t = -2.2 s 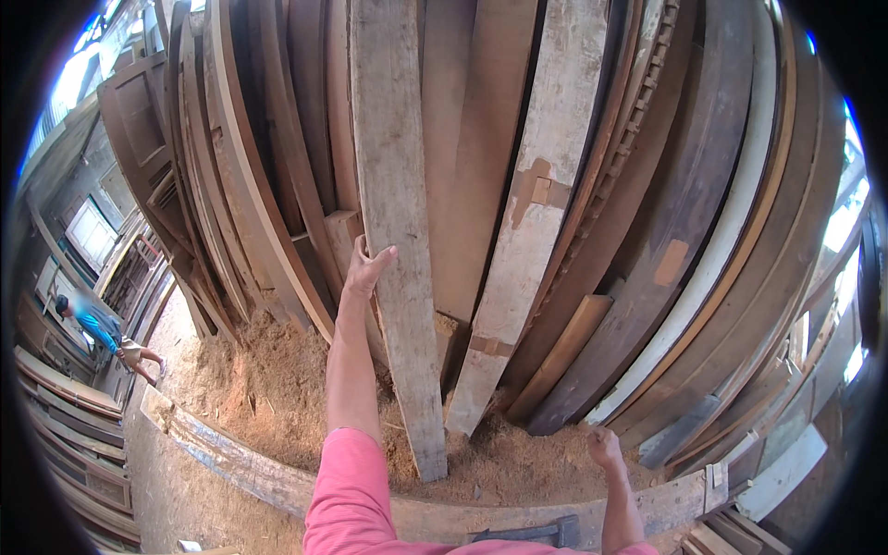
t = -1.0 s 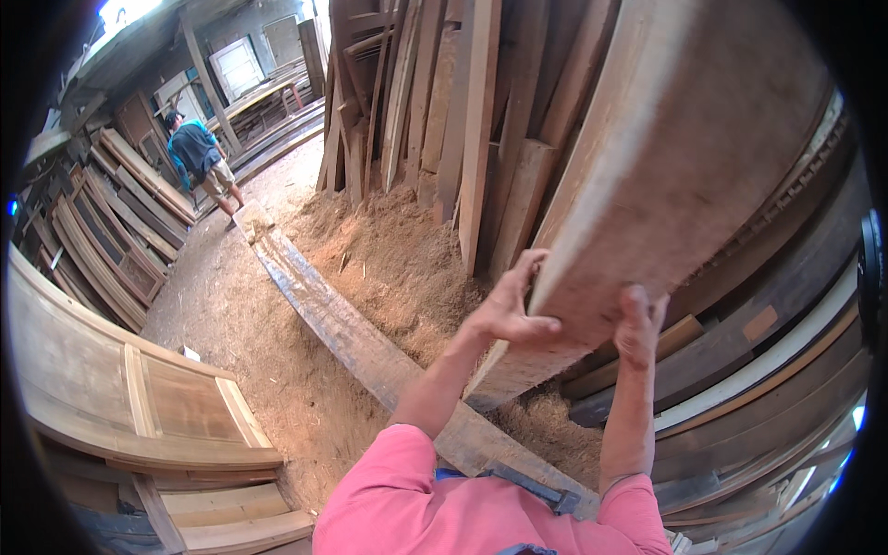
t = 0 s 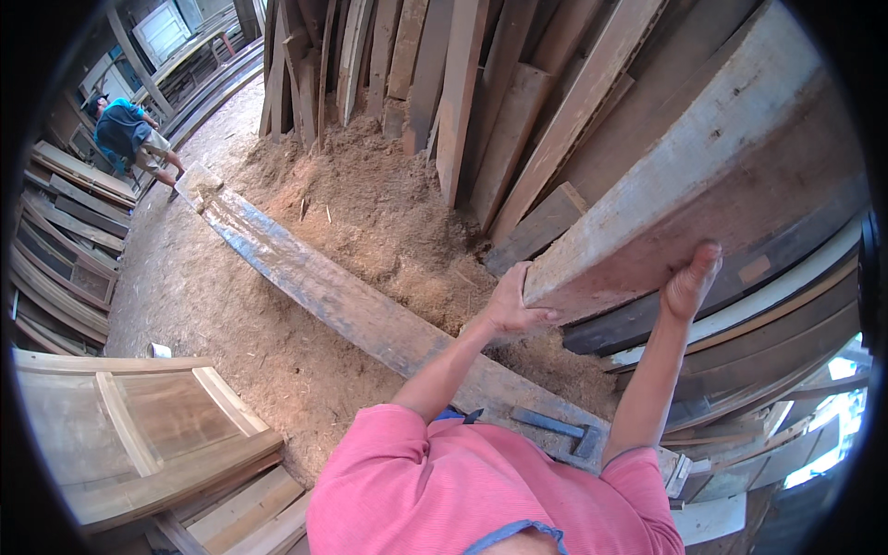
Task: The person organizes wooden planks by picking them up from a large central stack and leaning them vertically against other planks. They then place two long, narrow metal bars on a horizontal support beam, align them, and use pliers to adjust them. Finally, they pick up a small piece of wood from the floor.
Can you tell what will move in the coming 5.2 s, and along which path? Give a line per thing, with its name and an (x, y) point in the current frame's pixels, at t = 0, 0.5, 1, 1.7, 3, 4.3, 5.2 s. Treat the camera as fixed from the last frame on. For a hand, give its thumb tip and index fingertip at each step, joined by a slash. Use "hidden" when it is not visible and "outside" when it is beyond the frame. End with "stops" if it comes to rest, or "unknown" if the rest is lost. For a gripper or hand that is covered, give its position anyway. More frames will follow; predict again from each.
thick weathered wooden plank: (701, 208) (660, 186) (609, 151) (584, 76) (499, 17) (591, 65) (642, 106)
left hand: (552, 316)/(536, 264) (495, 320)/(468, 290) (534, 292)/(520, 248) (511, 266)/(504, 231) (482, 265)/(479, 235) (504, 272)/(495, 238) (523, 276)/(512, 239)
right hand: (715, 250)/(696, 219) (685, 195)/(676, 169) (680, 203)/(673, 156) (653, 164)/(645, 138) (566, 133)/(574, 105) (588, 147)/(597, 123) unknown

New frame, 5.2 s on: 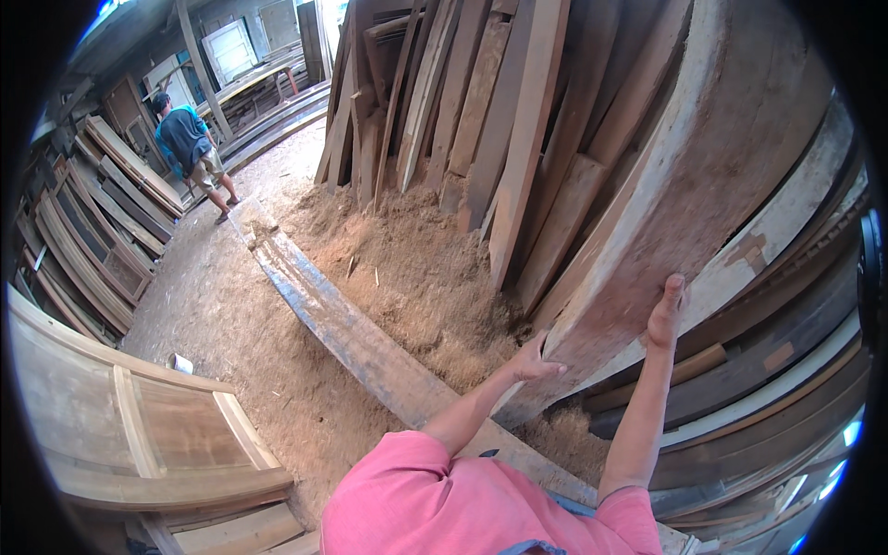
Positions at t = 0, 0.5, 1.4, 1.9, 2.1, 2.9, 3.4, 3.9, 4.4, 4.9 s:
thick weathered wooden plank: (687, 208) (678, 205) (665, 169) (588, 147) (558, 189) (573, 150) (538, 148) (507, 132) (425, 91) (367, 83)
left hand: (564, 371)/(557, 333) (561, 373)/(554, 335) (584, 284)/(583, 264) (521, 268)/(546, 264) (500, 298)/(533, 289) (501, 167)/(509, 158) (545, 230)/(477, 163) (530, 287)/(453, 219) (410, 224)/(433, 212) (373, 214)/(394, 193)

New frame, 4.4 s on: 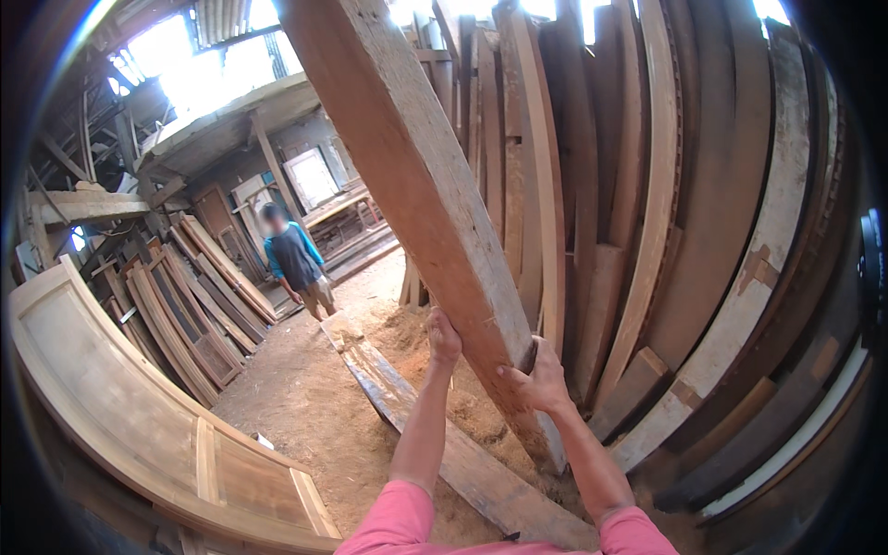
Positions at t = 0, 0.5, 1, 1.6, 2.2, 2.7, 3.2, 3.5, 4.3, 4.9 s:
thick weathered wooden plank: (437, 229) (406, 226) (444, 258) (516, 297) (553, 259) (578, 229) (672, 236) (731, 275) (690, 326) (591, 238)
left hand: (438, 313)/(460, 307) (419, 310)/(436, 298) (416, 311)/(442, 299) (452, 322)/(473, 295) (495, 309)/(504, 282) (570, 299)/(546, 267) (642, 333)/(618, 282) (656, 367)/(634, 302) (577, 436)/(582, 394) (565, 328)/(572, 274)
right hand: (504, 370)/(534, 341) (489, 365)/(517, 335) (495, 369)/(520, 334) (550, 434)/(560, 424) (555, 388)/(580, 356) (594, 306)/(641, 264) (671, 279)/(712, 258) (753, 323)/(747, 302) (736, 341)/(749, 323) (557, 153)/(608, 115)

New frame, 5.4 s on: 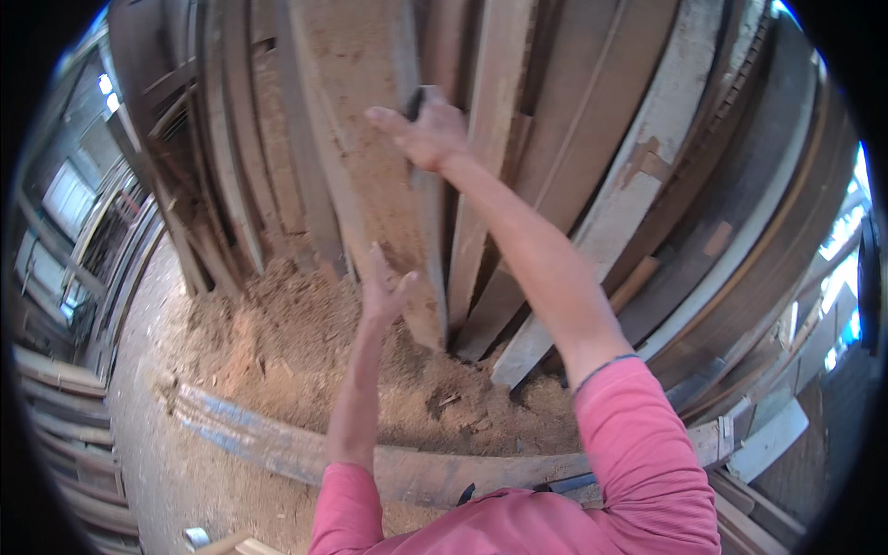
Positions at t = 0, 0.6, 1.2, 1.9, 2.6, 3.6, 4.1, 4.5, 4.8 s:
thick weathered wooden plank: (368, 125) (422, 187) stops
white-painted plank with brown patches: (644, 162) (644, 162) (640, 156) (665, 159) (662, 205) (445, 312) (550, 546) hidden hidden
left hand: (411, 276)/(375, 248) (426, 302)/(422, 292) (447, 456)/(438, 450) (504, 378)/(498, 365) (590, 236)/(577, 231) (471, 394)/(427, 338) (410, 539)/(438, 401) unknown
right hand: (368, 119)/(421, 106) (624, 164)/(651, 164) (620, 153)/(660, 157) (634, 167)/(691, 163) (649, 220)/(641, 200) (532, 432)/(547, 352) outside/(688, 499) unknown

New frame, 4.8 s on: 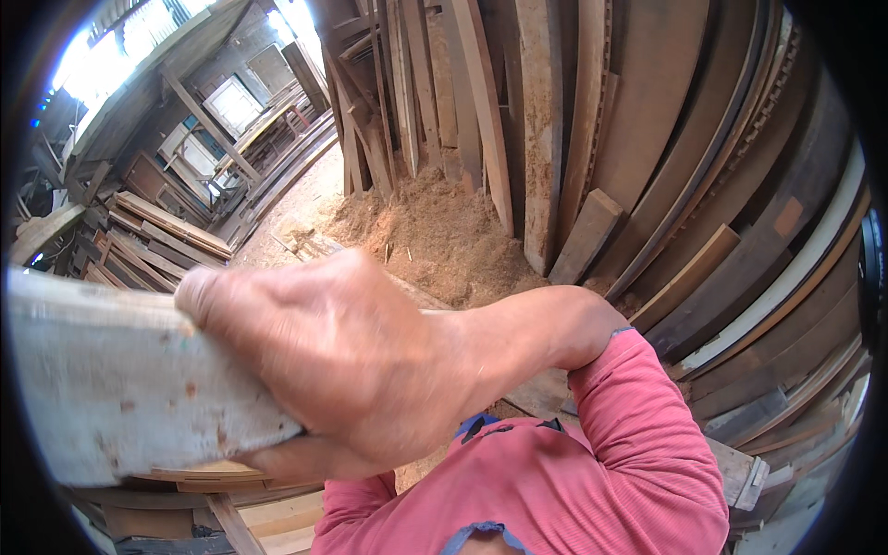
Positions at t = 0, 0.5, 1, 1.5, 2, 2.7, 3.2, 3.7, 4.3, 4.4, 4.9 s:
white-painted plank with brown patches: (166, 382) (182, 354) (186, 318) (180, 270) (185, 229) (278, 158) (325, 115) (316, 128) (245, 136) (239, 132) (229, 145)
left hand: (236, 429)/(277, 323) (168, 381)/(182, 343) (170, 337)/(173, 313) (172, 277)/(182, 261) (195, 232)/(206, 215) (235, 179)/(246, 172) (225, 171)/(228, 150) (215, 181)/(215, 167) (186, 175)/(191, 169) (182, 174)/(188, 169) (193, 166)/(195, 163)
right hand: (272, 434)/(229, 316) (194, 413)/(171, 376) (186, 346)/(171, 329) (177, 277)/(168, 265) (191, 237)/(184, 212) (230, 180)/(241, 154) (291, 176)/(308, 176) (301, 195)/(316, 187) (209, 181)/(221, 171) (208, 179)/(217, 167) (215, 174)/(223, 164)

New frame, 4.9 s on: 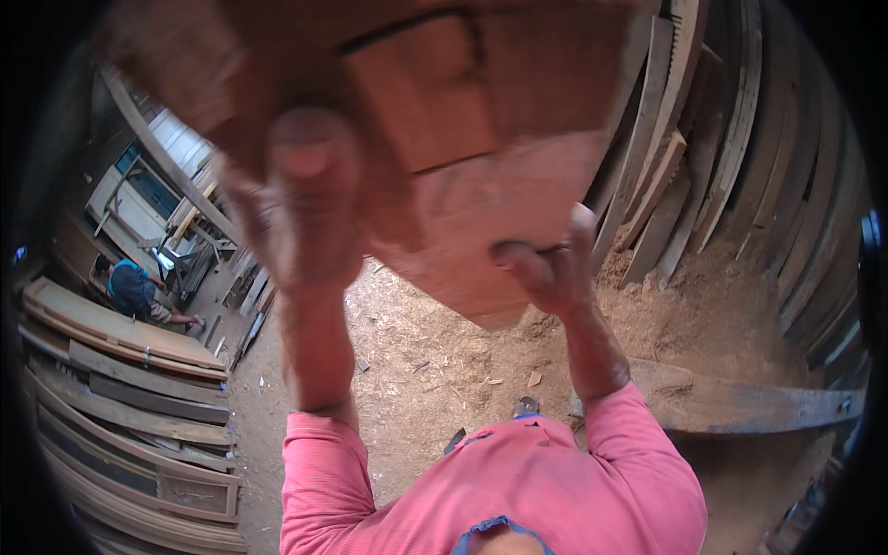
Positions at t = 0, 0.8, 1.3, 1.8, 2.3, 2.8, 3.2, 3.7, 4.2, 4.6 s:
white-painted plank with brown patches: (423, 104) (282, 106) (314, 57) (372, 42) (408, 34) (470, 33) (486, 35) stops
left hand: (296, 150)/(302, 126) (239, 120)/(243, 111) (290, 68)/(295, 60) (376, 63)/(389, 55) (437, 61)/(443, 57) (488, 69)/(485, 58) (502, 90)/(498, 78) (433, 221)/(436, 221) (462, 238)/(457, 239) (458, 321)/(462, 318)
right hand: (478, 259)/(511, 196) (327, 159)/(351, 126) (350, 97)/(369, 78) (397, 96)/(416, 87) (441, 80)/(453, 76) (454, 114)/(466, 119) (432, 273)/(423, 279) (457, 253)/(455, 259) (393, 311)/(396, 320) (370, 355)/(371, 351)

